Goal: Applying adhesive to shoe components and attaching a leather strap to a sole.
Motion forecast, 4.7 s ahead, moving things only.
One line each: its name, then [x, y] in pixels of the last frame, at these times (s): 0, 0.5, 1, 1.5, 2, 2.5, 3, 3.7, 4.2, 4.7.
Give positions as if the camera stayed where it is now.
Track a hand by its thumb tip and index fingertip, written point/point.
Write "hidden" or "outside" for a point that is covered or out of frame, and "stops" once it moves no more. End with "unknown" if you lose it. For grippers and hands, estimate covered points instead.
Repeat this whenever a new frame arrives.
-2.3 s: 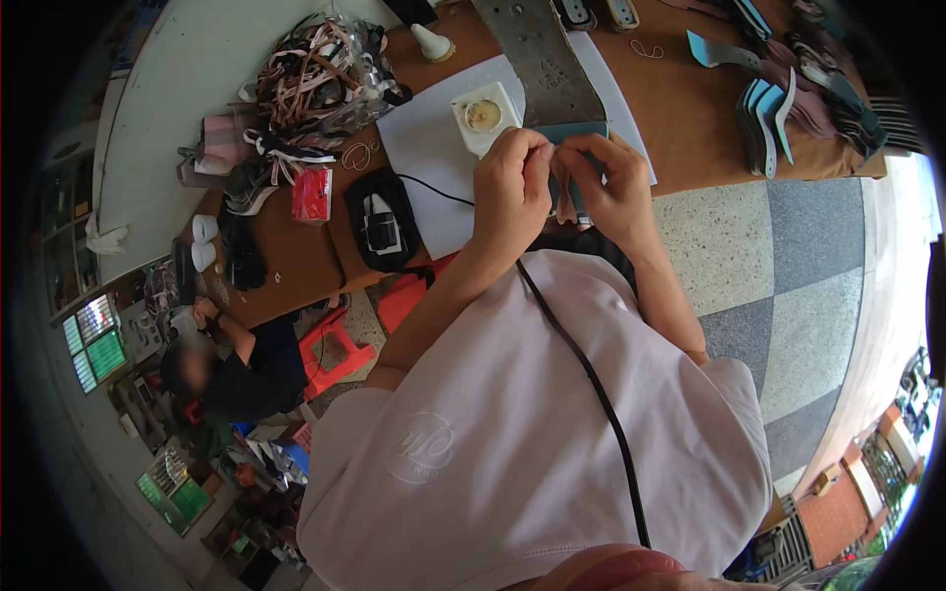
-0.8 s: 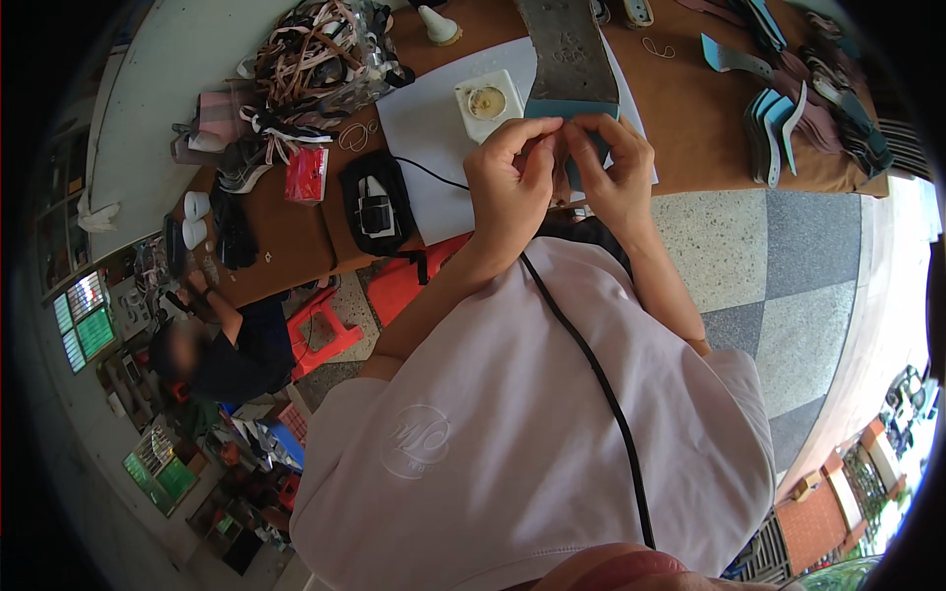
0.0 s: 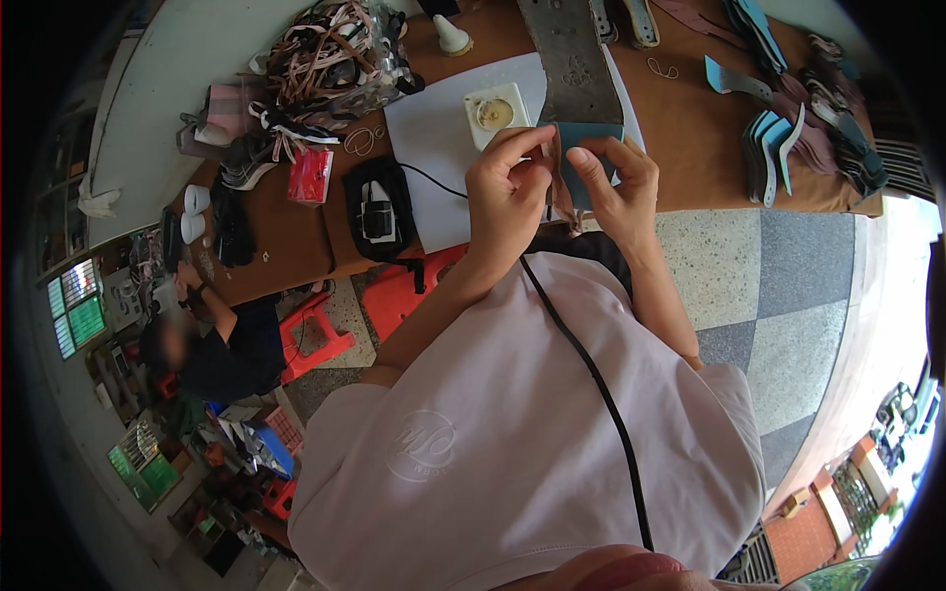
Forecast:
grey insole with blue toe pad: [579, 86] [579, 92] [584, 89] [588, 84] [587, 73] [562, 71] [598, 92] [590, 91] [567, 102] [600, 175]
brown leather strip: [563, 192] [564, 185] [566, 192] [577, 172] [588, 170] [567, 184] [583, 193] [586, 205] [612, 226] [678, 185]
left hand: [543, 160]/[553, 133] [557, 178]/[563, 130] [556, 167]/[558, 131] [550, 158]/[554, 122] [565, 153]/[573, 127] [546, 166]/[558, 137] [518, 159]/[507, 116] [529, 122]/[552, 122] [514, 135]/[520, 136] [543, 170]/[541, 161]
right hand: [571, 151]/[579, 150] [563, 175]/[575, 168] [578, 166]/[580, 160] [575, 151]/[570, 154] [584, 136]/[577, 141] [562, 145]/[559, 138] [580, 153]/[578, 152] [606, 180]/[597, 183] [645, 163]/[637, 170] [687, 124]/[681, 119]

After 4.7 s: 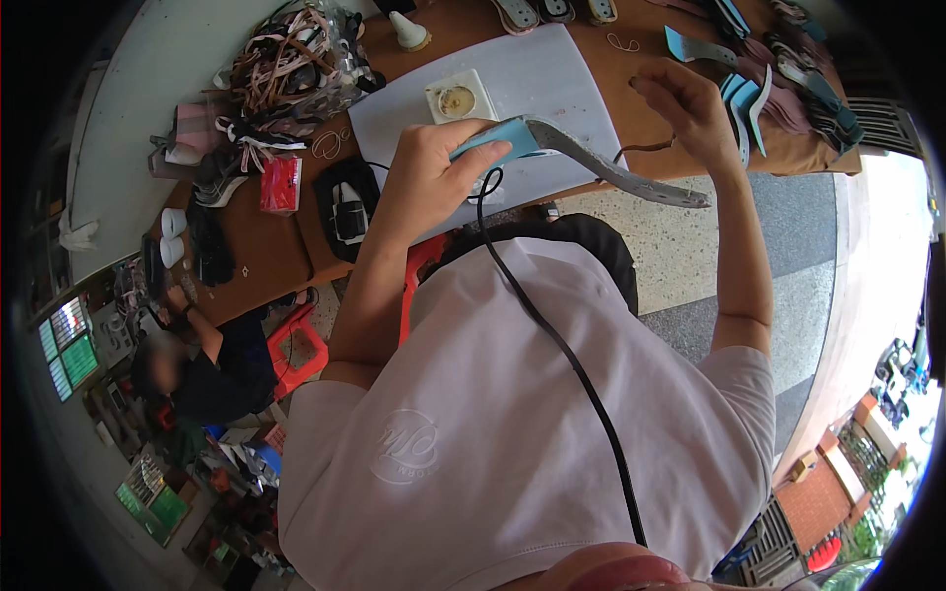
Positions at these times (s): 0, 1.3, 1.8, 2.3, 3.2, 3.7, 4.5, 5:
grey insole with blue toe pad: [562, 143] [449, 102] [574, 140] [571, 152] [577, 157] [577, 155] [582, 166] [574, 162]
brown leather strip: [645, 148] [608, 129] [631, 148] [591, 134] [584, 130] [580, 124] [590, 137] [582, 132]
left hand: [503, 144]/[501, 136] [395, 115]/[394, 122] [520, 125]/[514, 109] [522, 136]/[521, 127] [520, 151]/[522, 134] [523, 148]/[530, 130] [521, 150]/[538, 121] [517, 149]/[530, 119]
right hand: [647, 85]/[640, 82] [603, 42]/[596, 46] [580, 79]/[576, 78] [577, 106]/[577, 101] [564, 112]/[554, 107] [564, 108]/[559, 102] [579, 119]/[574, 118] [574, 120]/[573, 117]

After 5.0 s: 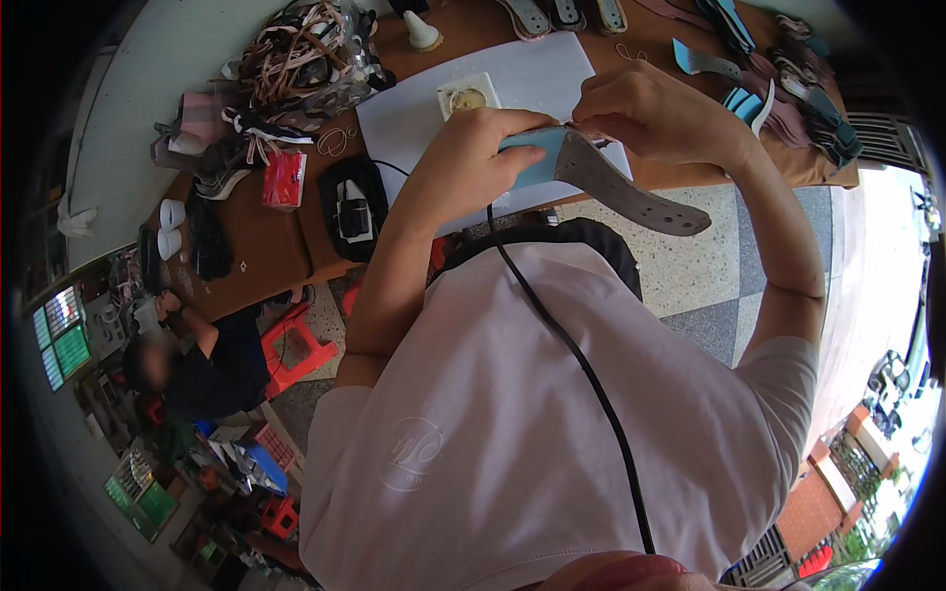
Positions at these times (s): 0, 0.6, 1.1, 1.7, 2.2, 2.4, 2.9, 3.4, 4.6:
grey insole with blue toe pad: [588, 170] [581, 167] [574, 164] [572, 164] [566, 157] [571, 151] [574, 182] [569, 177] [519, 187]
brown leather strip: [599, 142] [570, 122] [563, 124] [558, 130] [536, 122] [545, 119] [560, 144] [556, 142] [520, 151]
left hand: [534, 154]/[547, 126] [533, 153]/[551, 122] [528, 153]/[544, 120] [523, 152]/[541, 121] [510, 145]/[537, 111] [513, 141]/[544, 109] [535, 167]/[547, 137] [537, 164]/[552, 136] [447, 195]/[467, 160]
right hand: [591, 129]/[590, 126] [604, 140]/[586, 125] [595, 132]/[585, 120] [580, 136]/[579, 123] [549, 131]/[558, 123] [553, 134]/[560, 126] [569, 154]/[567, 146] [567, 152]/[565, 141] [544, 136]/[532, 134]

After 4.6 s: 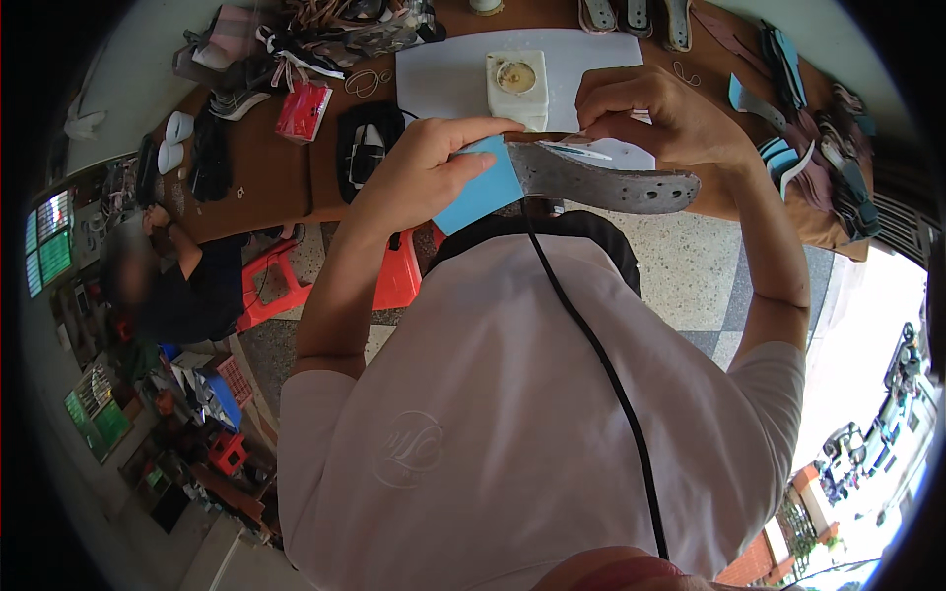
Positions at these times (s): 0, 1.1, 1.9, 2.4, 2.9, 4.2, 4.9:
grey insole with blue toe pad: [556, 173] [545, 165] [547, 174] [550, 178] hidden [528, 155] [518, 142]
brown leather strip: [568, 137] [554, 139] [548, 137] [548, 142] [537, 139] [531, 129] [528, 122]
right hand: [597, 130]/[585, 124] [599, 139]/[577, 141] [571, 135]/[555, 130] [572, 128]/[570, 131] [553, 128]/[552, 126] [556, 133]/[558, 125] [561, 126]/[561, 127]

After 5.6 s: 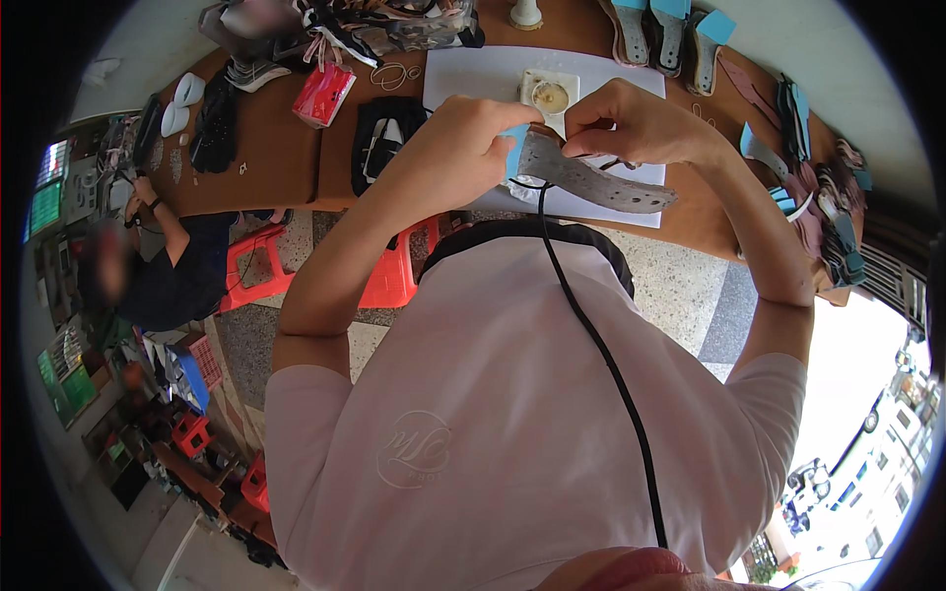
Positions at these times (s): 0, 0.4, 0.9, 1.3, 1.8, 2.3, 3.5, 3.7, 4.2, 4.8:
grey insole with blue toe pad: [551, 163] [551, 160] [534, 168] [536, 128] [518, 97] [501, 109] [506, 117] [503, 119] [506, 121] [523, 116]
brown leather strip: [559, 139] [558, 135] [605, 172] [611, 141] [583, 106] [576, 119] [532, 77] [529, 95] [549, 86] [566, 77]
left hand: [505, 142]/[537, 121] [510, 133]/[540, 111] [504, 122]/[526, 113] outside/[495, 10] [504, 70]/[495, 24] [468, 58]/[483, 35] [494, 106]/[493, 39] [490, 103]/[490, 38] [485, 91]/[479, 46] [526, 66]/[530, 20]
right hand: [572, 153]/[588, 157] [574, 155]/[582, 150] [554, 158]/[565, 158] [557, 120]/[562, 126] [536, 80]/[537, 85] [514, 90]/[515, 93] [518, 77]/[522, 59] [519, 79]/[520, 66] [523, 82]/[520, 66] [541, 66]/[554, 58]

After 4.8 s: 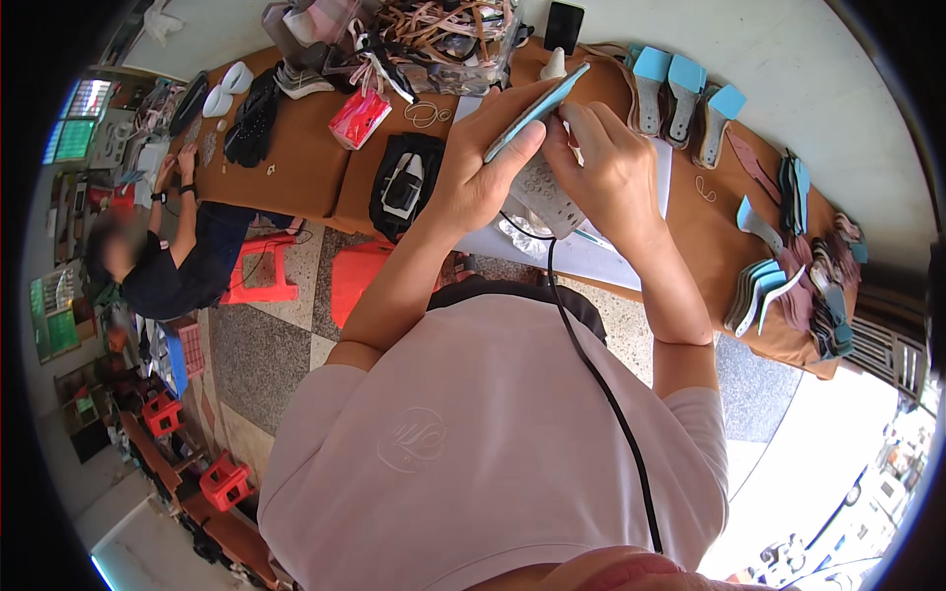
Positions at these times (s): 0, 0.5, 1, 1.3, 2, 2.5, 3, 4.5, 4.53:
grey insole with blue toe pad: [535, 171] [558, 148] [570, 151] [572, 155] [581, 164] [573, 173] [568, 173] [544, 211] [545, 212]
brown leather strip: [578, 141] [591, 136] [618, 181] [621, 196] [628, 203] [614, 203] [613, 202] [579, 213] [579, 213]
left hand: [543, 128]/[554, 86] [551, 103]/[569, 84] [553, 93]/[578, 75] [556, 100]/[575, 79] [565, 111]/[581, 79] [560, 116]/[579, 112] [533, 158]/[588, 93] [463, 173]/[470, 184] [462, 175]/[471, 185]
right hand: [558, 128]/[570, 123] [603, 114]/[601, 107] [614, 130]/[607, 126] [607, 134]/[611, 132] [618, 127]/[620, 131] [599, 151]/[602, 148] [592, 165]/[593, 171] [591, 202]/[587, 209] [591, 202]/[588, 207]

